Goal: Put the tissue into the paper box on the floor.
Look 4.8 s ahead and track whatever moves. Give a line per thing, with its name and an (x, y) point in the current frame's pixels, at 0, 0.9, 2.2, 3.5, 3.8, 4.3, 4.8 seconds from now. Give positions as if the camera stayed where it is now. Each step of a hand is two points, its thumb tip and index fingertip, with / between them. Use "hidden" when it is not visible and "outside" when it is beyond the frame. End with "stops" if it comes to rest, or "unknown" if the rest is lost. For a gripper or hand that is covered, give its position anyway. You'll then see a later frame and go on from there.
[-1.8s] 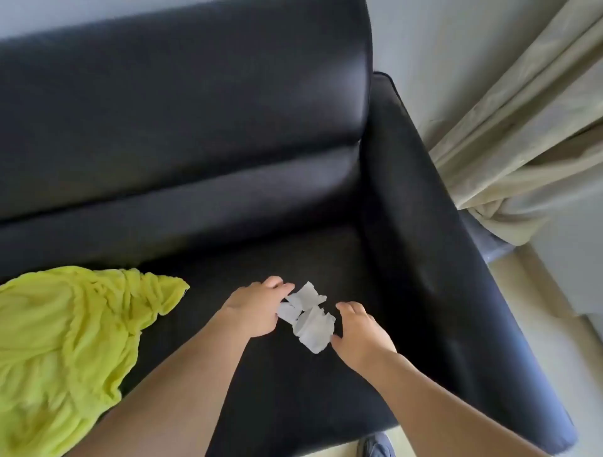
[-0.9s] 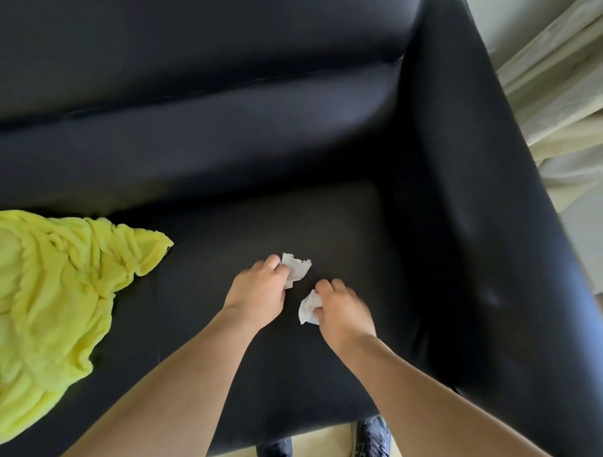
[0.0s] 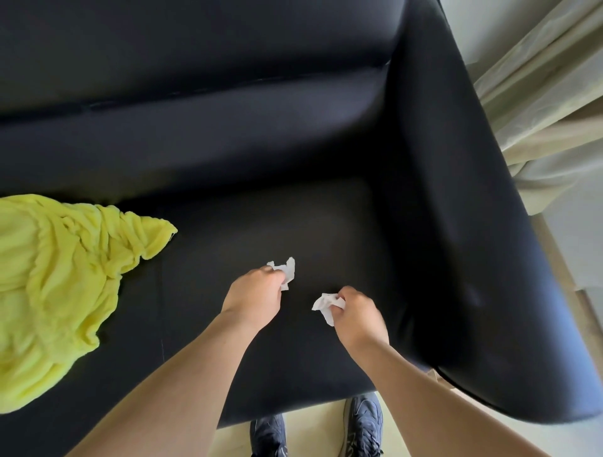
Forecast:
white tissue: (328, 306) hidden hidden outside hidden hidden hidden

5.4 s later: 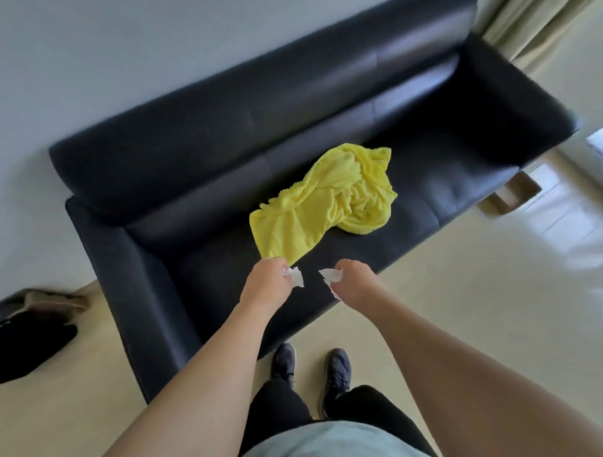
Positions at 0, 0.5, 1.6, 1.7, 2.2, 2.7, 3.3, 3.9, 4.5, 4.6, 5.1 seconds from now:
white tissue: (295, 277) (404, 228) outside outside outside (590, 157) (519, 181) (506, 182) (501, 189) stops
white tissue: (331, 278) (453, 242) outside outside outside (601, 159) (533, 178) (527, 177) (517, 185) stops
left hand: (283, 271)/(280, 282) (402, 219)/(400, 223) outside outside outside (602, 148)/(599, 152) (524, 176)/(524, 177) (510, 177)/(509, 177) (508, 182)/(505, 174) (507, 181)/(505, 173) (521, 178)/(517, 173)
right hand: (333, 275)/(337, 282) (455, 233)/(465, 248) outside outside outside outside (536, 180)/(536, 180) (531, 179)/(528, 180) (521, 186)/(520, 175) (520, 186)/(520, 174) (539, 181)/(536, 172)

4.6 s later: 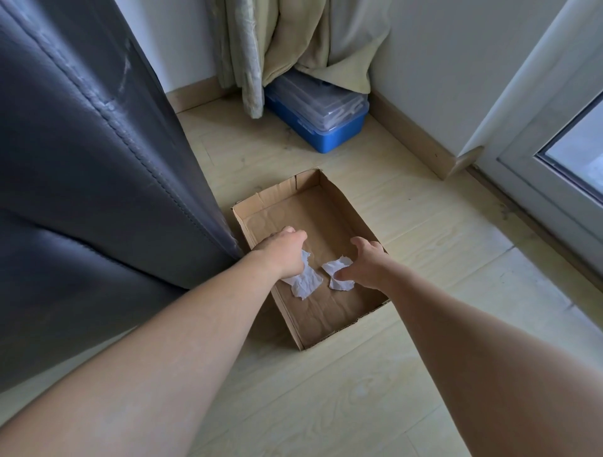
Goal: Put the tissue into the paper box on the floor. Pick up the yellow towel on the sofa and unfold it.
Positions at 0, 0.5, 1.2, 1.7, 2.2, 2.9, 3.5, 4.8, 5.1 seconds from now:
left hand: (295, 258)/(302, 235) (285, 259)/(289, 239) unknown

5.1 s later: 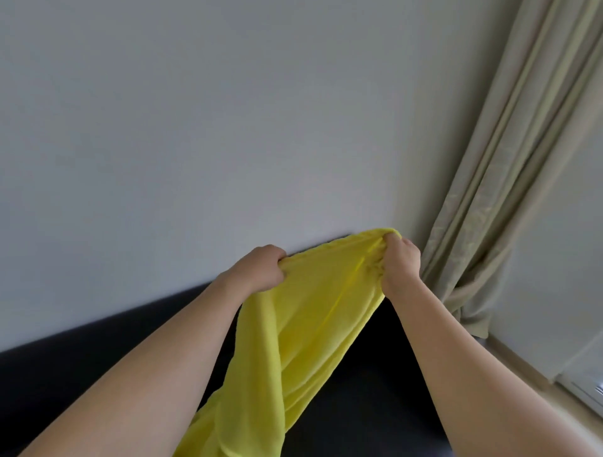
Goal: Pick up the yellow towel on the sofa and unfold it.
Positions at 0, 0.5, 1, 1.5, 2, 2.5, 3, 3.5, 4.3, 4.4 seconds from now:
yellow towel: (292, 339) (286, 361) (277, 403) (287, 375) (261, 361) (261, 373) (265, 392) (248, 371) (257, 351) (253, 347)
left hand: (278, 273)/(284, 275) (301, 244)/(299, 248) (231, 289)/(233, 286) (267, 319)/(263, 327) (261, 259)/(255, 252) (227, 281)/(234, 281) (246, 290)/(257, 283) (255, 276)/(258, 284) (267, 259)/(272, 268) (260, 253)/(267, 263)
right hand: (387, 241)/(388, 246) (306, 310)/(302, 304) (350, 284)/(341, 290) (369, 260)/(364, 262) (307, 286)/(309, 297) (309, 270)/(315, 282) (345, 317)/(335, 318) (321, 286)/(314, 273) (343, 281)/(324, 280) (336, 280)/(312, 280)

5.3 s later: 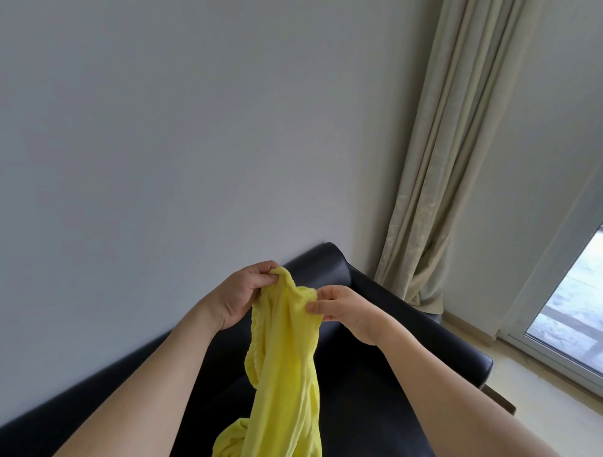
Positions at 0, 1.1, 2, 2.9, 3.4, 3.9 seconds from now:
yellow towel: (283, 372) (294, 370) (279, 279) (178, 158) (5, 93) (96, 116)
left hand: (280, 277)/(286, 283) (298, 281)/(294, 291) (278, 175)/(283, 177) outside outside outside
right hand: (304, 309)/(303, 305) (340, 275)/(326, 270) (340, 146)/(319, 150) outside unknown

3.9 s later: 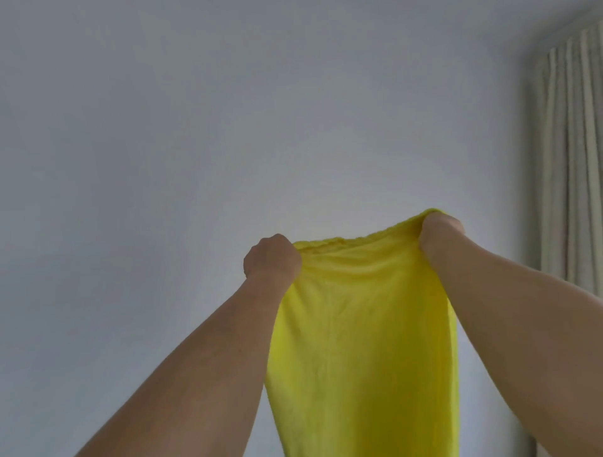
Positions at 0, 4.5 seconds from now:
yellow towel: (363, 344) outside
left hand: (280, 255)/(284, 258) (270, 371)/(268, 363)
right hand: (430, 227)/(435, 227) (421, 365)/(422, 362)

